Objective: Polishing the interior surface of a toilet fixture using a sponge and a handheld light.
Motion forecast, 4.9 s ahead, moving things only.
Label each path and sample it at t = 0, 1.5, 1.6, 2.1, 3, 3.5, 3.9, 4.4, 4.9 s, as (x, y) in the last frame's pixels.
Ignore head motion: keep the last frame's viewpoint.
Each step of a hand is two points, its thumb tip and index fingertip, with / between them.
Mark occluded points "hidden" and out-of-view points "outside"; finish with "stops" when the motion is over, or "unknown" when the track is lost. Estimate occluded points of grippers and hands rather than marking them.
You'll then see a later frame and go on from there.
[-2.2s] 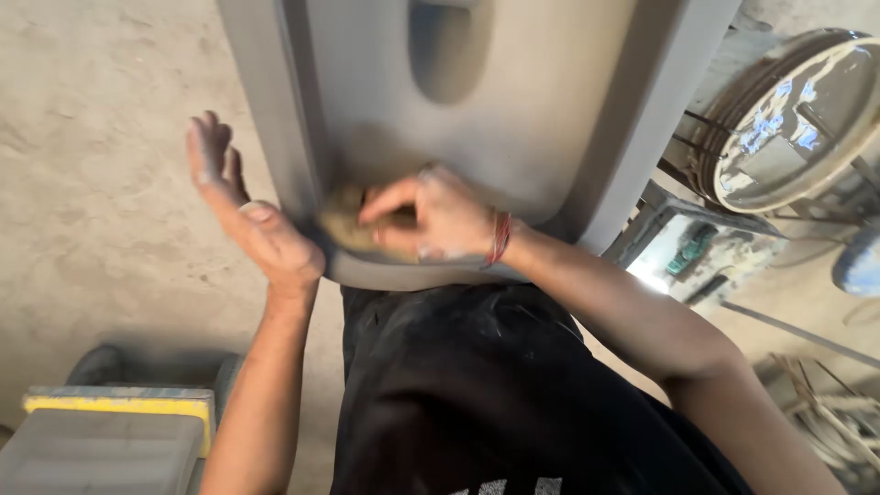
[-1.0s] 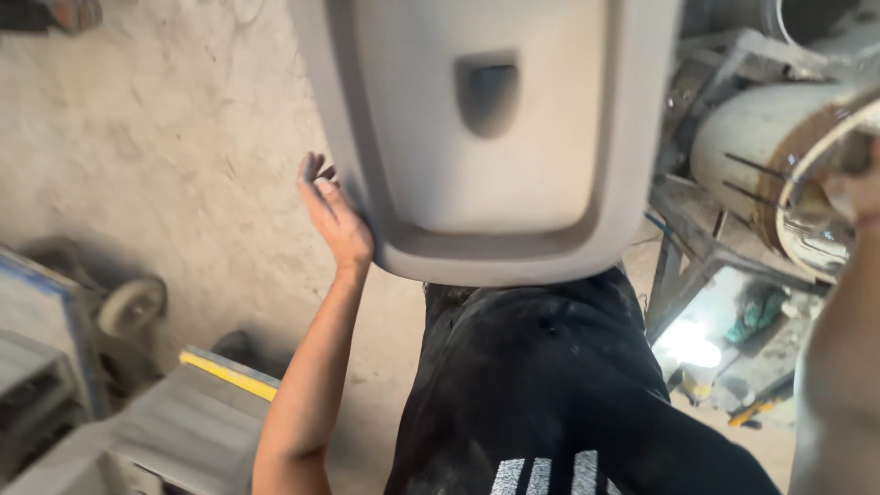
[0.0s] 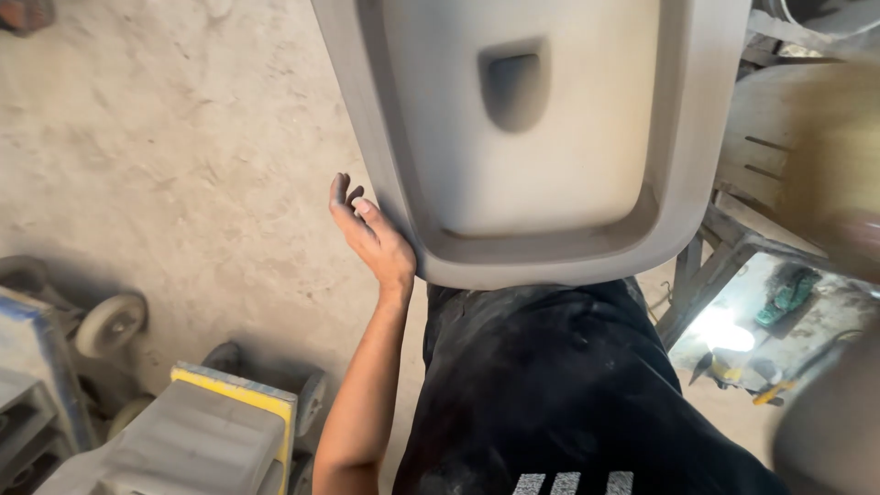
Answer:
yellowish sponge: (832, 172) (520, 139) (596, 142) (877, 276) (877, 276) (856, 230) (844, 203) outside outside
handheld light with yellow tape: (723, 355) (723, 355) (723, 355) (723, 355) (618, 313) (437, 254) (449, 235) (417, 231) (399, 180)
grey ceramic toilet: (513, 83) (513, 83) (497, 91) (502, 64) (518, 78) stops
left hand: (361, 201)/(340, 175) (322, 196)/(305, 154) (400, 234)/(404, 187) (567, 313)/(572, 251) (582, 313)/(616, 312) (433, 252)/(400, 223) (433, 238)/(410, 219) (425, 240)/(395, 214) (416, 207)/(372, 176)
right hand: (780, 189)/(824, 109) (539, 145)/(525, 147) (617, 157)/(586, 137) (837, 338)/(852, 321) (653, 355)/(665, 301) (783, 212)/(802, 177) (817, 201)/(829, 190) (855, 160)/outside outside

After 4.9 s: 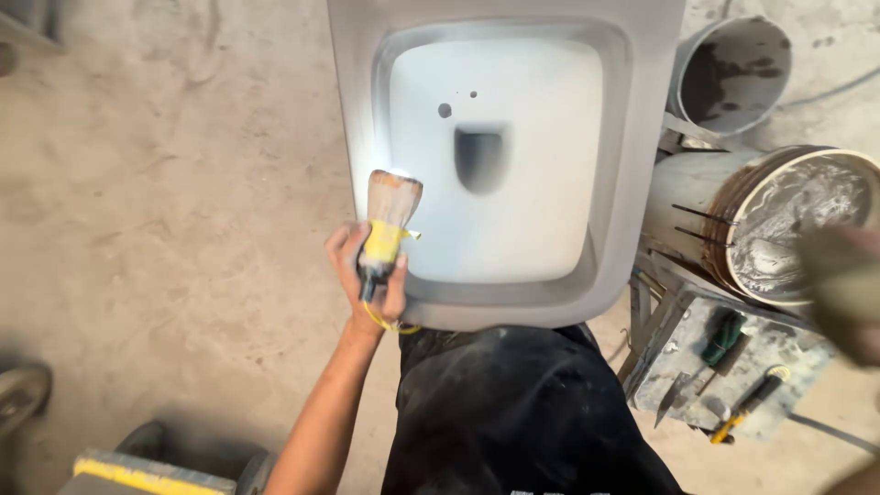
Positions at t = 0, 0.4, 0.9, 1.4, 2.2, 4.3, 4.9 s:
yellowish sponge: (839, 282) (505, 69) (397, 71) (415, 166) hidden (738, 271) (661, 210)
handheld light with yellow tape: (386, 231) (373, 238) (364, 242) (367, 237) (411, 185) (387, 203) (397, 204)
left hand: (399, 257)/(361, 227) (391, 257)/(340, 238) (390, 256)/(337, 240) (394, 257)/(336, 238) (426, 208)/(370, 165) (391, 248)/(344, 206) (406, 252)/(361, 211)
right hand: (779, 320)/(767, 269) (442, 121)/(446, 115) (410, 110)/(414, 75) (421, 127)/(412, 117) (536, 256)/(497, 246) (733, 253)/(728, 246) (733, 263)/(756, 248)

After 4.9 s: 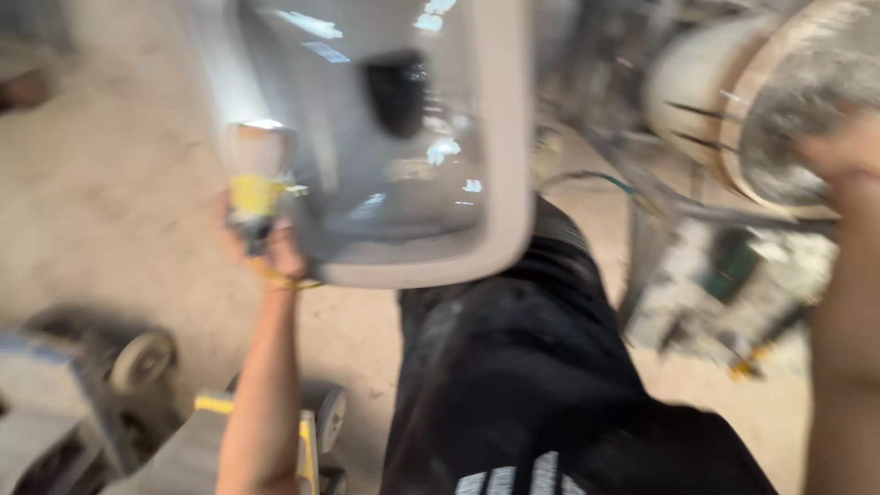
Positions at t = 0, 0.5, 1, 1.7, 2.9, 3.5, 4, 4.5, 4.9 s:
yellowish sponge: (586, 111) (288, 64) (280, 42) (267, 7) (231, 47) hidden hidden hidden hidden
handheld light with yellow tape: (259, 183) (213, 184) (198, 146) (218, 160) (187, 178) (285, 173) (233, 201) (189, 192) (152, 170)
left hand: (285, 225)/(230, 198) (240, 212)/(188, 190) (207, 182)/(152, 156) (228, 196)/(181, 163) (196, 212)/(154, 181) (292, 215)/(273, 180) (263, 221)/(209, 205) (216, 218)/(163, 203) (160, 211)/(114, 182)
right hand: (770, 137)/(810, 106) (326, 79)/(307, 14) (318, 172)/(318, 171) outside (252, 55)/(236, 41) unknown

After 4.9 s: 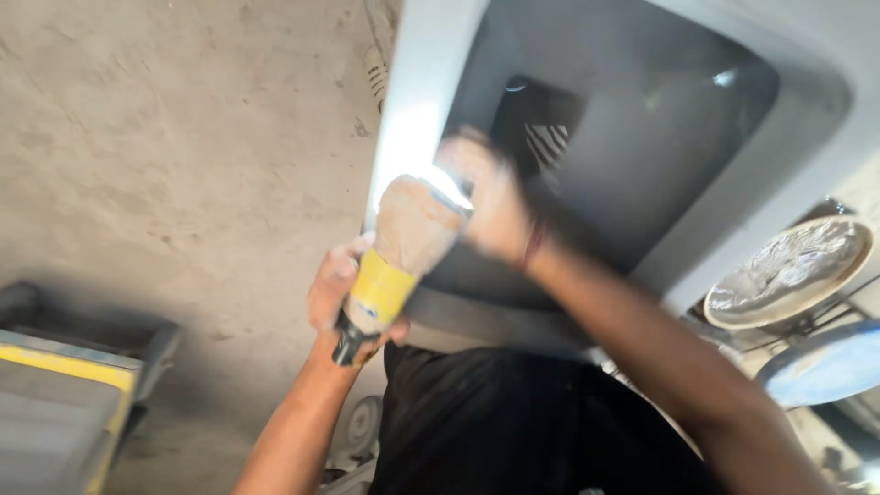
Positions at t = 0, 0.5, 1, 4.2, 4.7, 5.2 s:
yellowish sponge: hidden hidden (621, 188) hidden (681, 275) (674, 88)
handheld light with yellow tape: (396, 264) (430, 290) (399, 273) (523, 363) (501, 344) (468, 325)
grey ceramic toilet: (536, 131) (536, 131) (536, 131) (618, 249) (650, 273) (715, 269)
left hand: (403, 326)/(337, 270) (402, 330)/(365, 274) (413, 344)/(351, 278) (490, 403)/(481, 342) (451, 366)/(480, 327) (425, 366)/(440, 302)
right hand: (431, 177)/(430, 147) (631, 260)/(635, 256) (682, 150)/(637, 100) unknown

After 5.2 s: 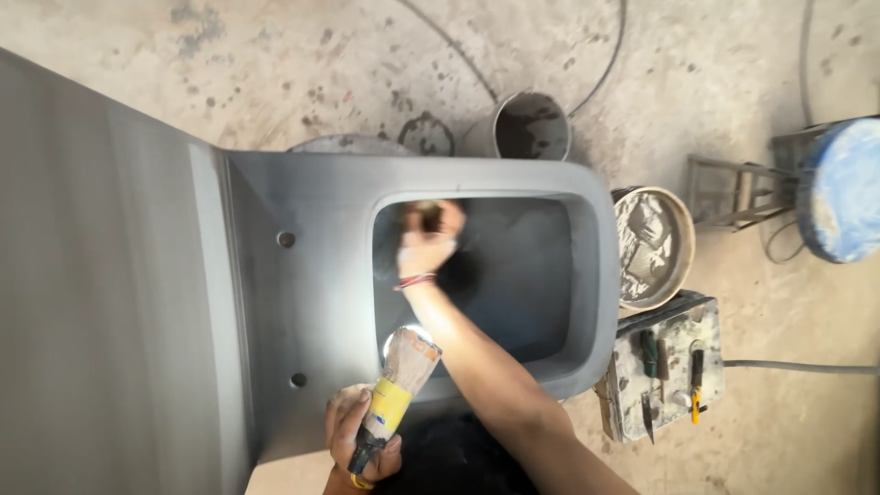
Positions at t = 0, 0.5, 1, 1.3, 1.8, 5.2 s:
yellowish sponge: (428, 216) (451, 255) (532, 257) (490, 203) (485, 246) hidden
handheld light with yellow tape: (395, 393) (422, 355) (416, 364) (438, 363) (392, 341) (373, 388)
left hand: (396, 430)/(364, 394) (427, 401)/(390, 364) (427, 405)/(387, 368) (442, 403)/(400, 369) (409, 379)/(363, 356) (388, 402)/(352, 389)
right hand: (420, 212)/(439, 202) (463, 265)/(454, 253) (538, 261)/(553, 230) (477, 216)/(490, 204) (487, 258)/(471, 231) (646, 336)/(623, 319)

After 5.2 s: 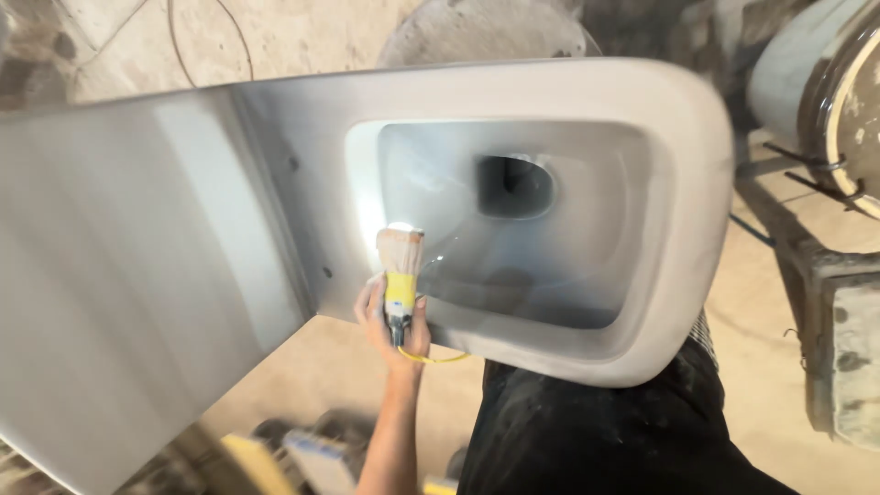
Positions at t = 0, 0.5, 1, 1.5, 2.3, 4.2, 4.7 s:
yellowish sponge: hidden (425, 171) (480, 191) (434, 103) (440, 171) hidden outside
handheld light with yellow tape: (400, 282) (413, 303) (408, 291) (386, 279) (335, 248) (451, 227) (394, 244)
left hand: (416, 295)/(376, 282) (440, 324)/(387, 307) (427, 313)/(382, 288) (404, 302)/(362, 271) (354, 279)/(307, 256) (467, 246)/(435, 220) (410, 270)/(371, 245)
right hand: (824, 281)/(797, 247) (422, 157)/(411, 145) (506, 182)/(487, 163) (433, 108)/(434, 71) (453, 168)/(442, 165) unknown

